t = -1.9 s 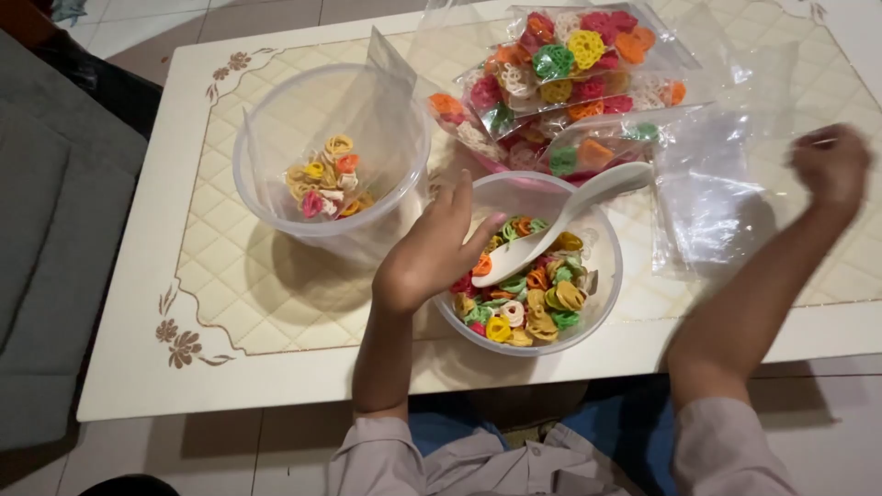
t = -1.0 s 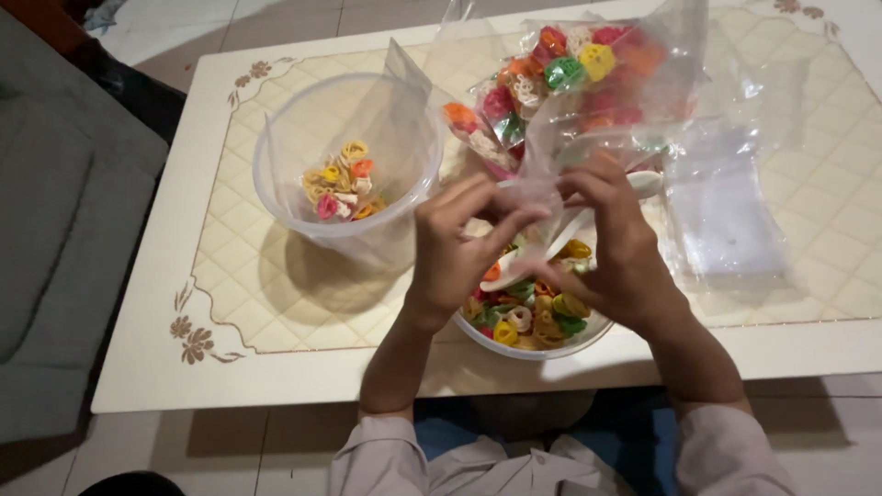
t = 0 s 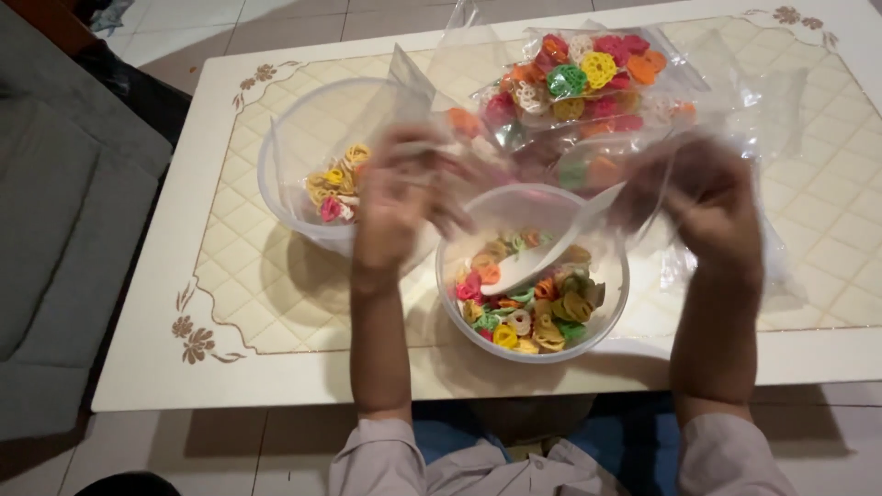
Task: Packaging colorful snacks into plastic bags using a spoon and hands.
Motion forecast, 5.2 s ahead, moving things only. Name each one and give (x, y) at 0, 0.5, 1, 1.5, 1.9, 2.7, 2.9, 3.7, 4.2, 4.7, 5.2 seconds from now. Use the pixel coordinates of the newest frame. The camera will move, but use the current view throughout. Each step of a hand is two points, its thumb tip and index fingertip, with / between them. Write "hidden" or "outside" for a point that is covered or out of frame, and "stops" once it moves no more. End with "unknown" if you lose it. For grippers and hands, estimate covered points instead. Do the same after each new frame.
white plastic spoon: (568, 238) (568, 238) (568, 238) (568, 238) (568, 238) (579, 234) (604, 197) (585, 189) (582, 201) (577, 195) (569, 220)
clear plastic bag: (544, 193) (473, 208) (449, 212) (462, 214) (446, 225) (436, 248) (431, 241) (420, 279) (426, 274) (430, 257) (437, 257)
left hand: (439, 175)/(446, 140) (551, 279)/(492, 137) (570, 259)/(517, 139) (531, 273)/(494, 135) (547, 288)/(498, 141) (540, 259)/(491, 164) (535, 255)/(482, 160) (510, 303)/(448, 202) (515, 297)/(455, 194) (519, 297)/(475, 189) (521, 292)/(488, 185)
right hand: (650, 187)/(637, 185) (572, 201)/(579, 157) (571, 219)/(573, 200) (603, 225)/(587, 196) (566, 234)/(556, 221) (587, 253)/(569, 247) (620, 201)/(608, 229) (624, 193)/(593, 195) (615, 176)/(589, 202) (600, 179)/(588, 188) (592, 200)/(581, 207)

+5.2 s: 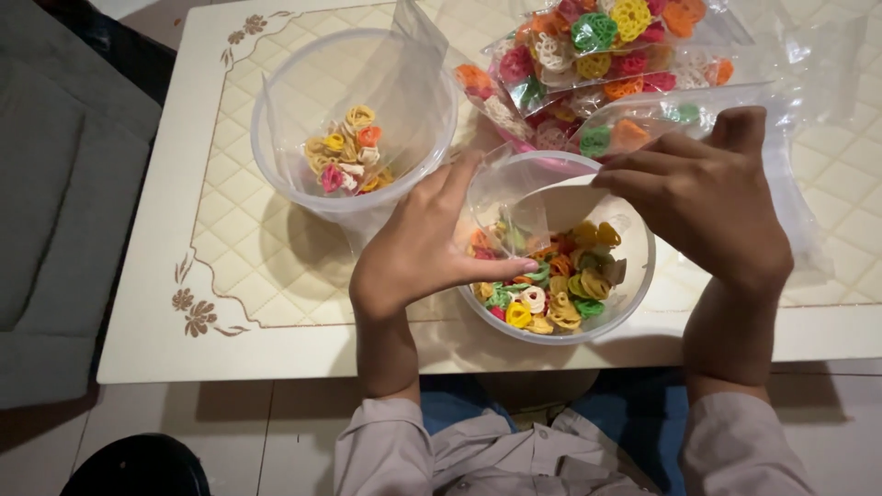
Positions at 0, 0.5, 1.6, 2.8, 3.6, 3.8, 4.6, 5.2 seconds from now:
white plastic spoon: (590, 197) (560, 215) (635, 188) (554, 224) (653, 154) (637, 193) (558, 205) (554, 214)
clear plastic bag: (441, 234) (446, 234) (434, 218) (434, 215) (431, 219) stops
left hand: (532, 273)/(498, 155) (547, 263)/(497, 149) (525, 234)/(458, 135) (549, 241)/(469, 119) (549, 236)/(471, 119) (548, 235)/(472, 121) (533, 229)/(454, 119) (533, 234)/(459, 122)
right hand: (611, 171)/(599, 180) (566, 214)/(558, 202) (663, 203)/(663, 171) (568, 233)/(563, 212) (682, 152)/(703, 161) (652, 187)/(665, 192) (573, 210)/(563, 194) (576, 220)/(560, 195)

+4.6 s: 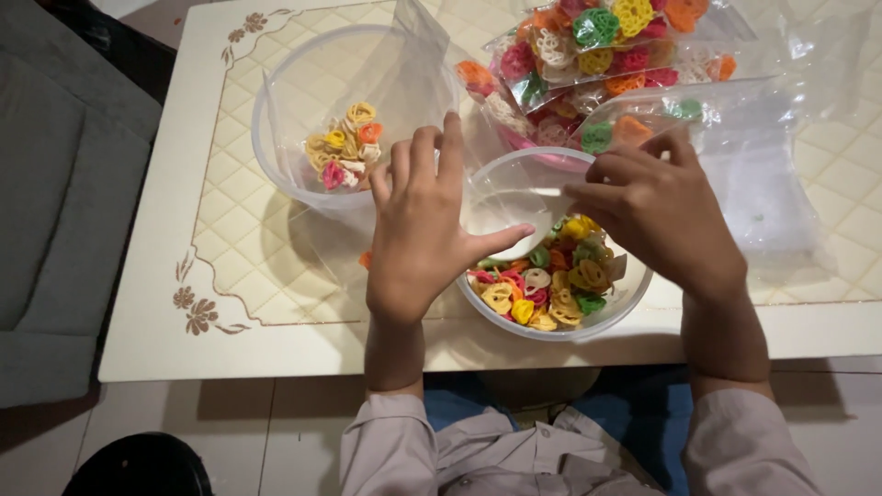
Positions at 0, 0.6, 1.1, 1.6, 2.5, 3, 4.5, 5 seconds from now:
white plastic spoon: (558, 203) (554, 211) (672, 159) (643, 163) (607, 237) (626, 227) (596, 206) (624, 199)
clear plastic bag: (425, 211) (426, 214) (426, 218) (432, 221) (430, 220) (431, 217) (440, 220) (439, 221)
left hand: (534, 226)/(453, 116) (534, 232)/(458, 120) (539, 238)/(467, 128) (545, 247)/(481, 139) (539, 244)/(475, 133) (537, 240)/(471, 135) (548, 253)/(488, 142) (548, 253)/(488, 140)
right hand: (574, 207)/(563, 191) (577, 217)/(560, 192) (697, 168)/(712, 151) (675, 154)/(673, 159) (644, 241)/(622, 225) (669, 227)/(643, 208) (618, 211)/(606, 195) (661, 199)/(653, 183)

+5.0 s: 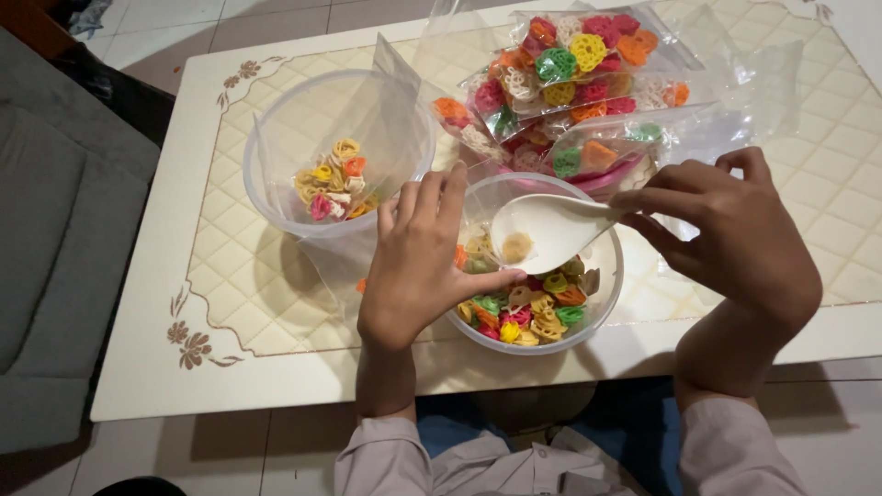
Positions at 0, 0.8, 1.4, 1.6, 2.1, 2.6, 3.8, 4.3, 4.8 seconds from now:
white plastic spoon: (593, 220) (590, 210) (551, 241) (578, 225) (620, 198) (625, 167) (609, 198) (592, 185) (528, 242)
left hand: (525, 273)/(463, 172) (526, 282)/(463, 172) (526, 280)/(466, 173) (522, 280)/(464, 172) (517, 271)/(449, 169) (528, 262)/(454, 148) (520, 267)/(453, 163) (530, 270)/(460, 157) (528, 272)/(460, 167)
right hand: (626, 219)/(617, 205) (623, 217)/(614, 197) (574, 248)/(557, 231) (616, 229)/(594, 206) (667, 204)/(655, 185) (660, 165)/(674, 156) (644, 198)/(644, 188) (614, 181)/(620, 182) (556, 249)/(552, 248)

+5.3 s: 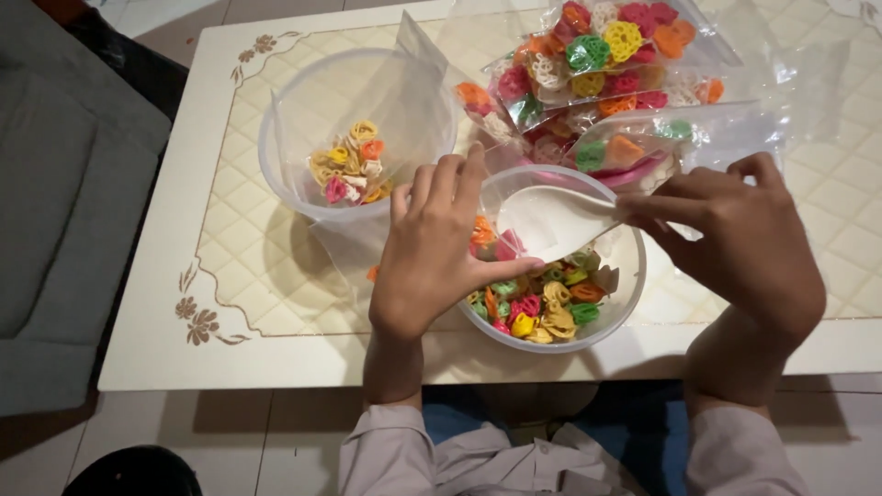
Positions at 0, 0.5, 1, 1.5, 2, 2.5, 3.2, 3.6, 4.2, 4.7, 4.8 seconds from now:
white plastic spoon: (598, 218) (653, 169) (619, 208) (572, 229) (565, 243) (645, 199) (552, 263) (569, 244) (616, 242) (647, 189) (612, 209)
right hand: (631, 223)/(622, 203) (686, 178)/(695, 162) (643, 205)/(637, 201) (596, 228)/(581, 217) (592, 245)/(580, 227) (676, 209)/(686, 191) (588, 261)/(581, 265) (597, 247)/(585, 239) (651, 250)/(643, 231) (685, 194)/(688, 186) (642, 205)/(642, 200)

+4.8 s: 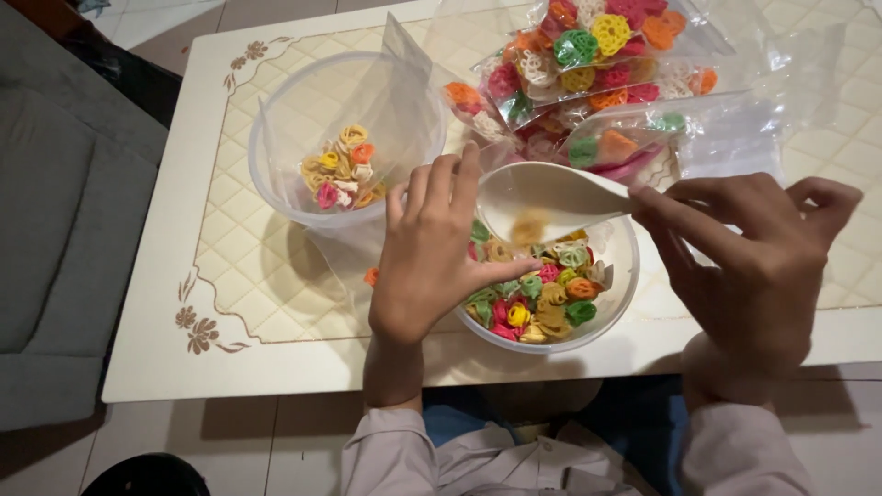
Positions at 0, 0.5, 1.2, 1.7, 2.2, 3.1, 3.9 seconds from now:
white plastic spoon: (604, 200) (545, 251) (619, 207) (653, 185) (655, 150) (595, 225) (648, 176)
right hand: (634, 195)/(632, 189) (578, 243)/(567, 241) (658, 217)/(654, 194) (695, 195)/(694, 179) (680, 150)/(698, 139) (631, 233)/(619, 212) (676, 174)/(681, 163)

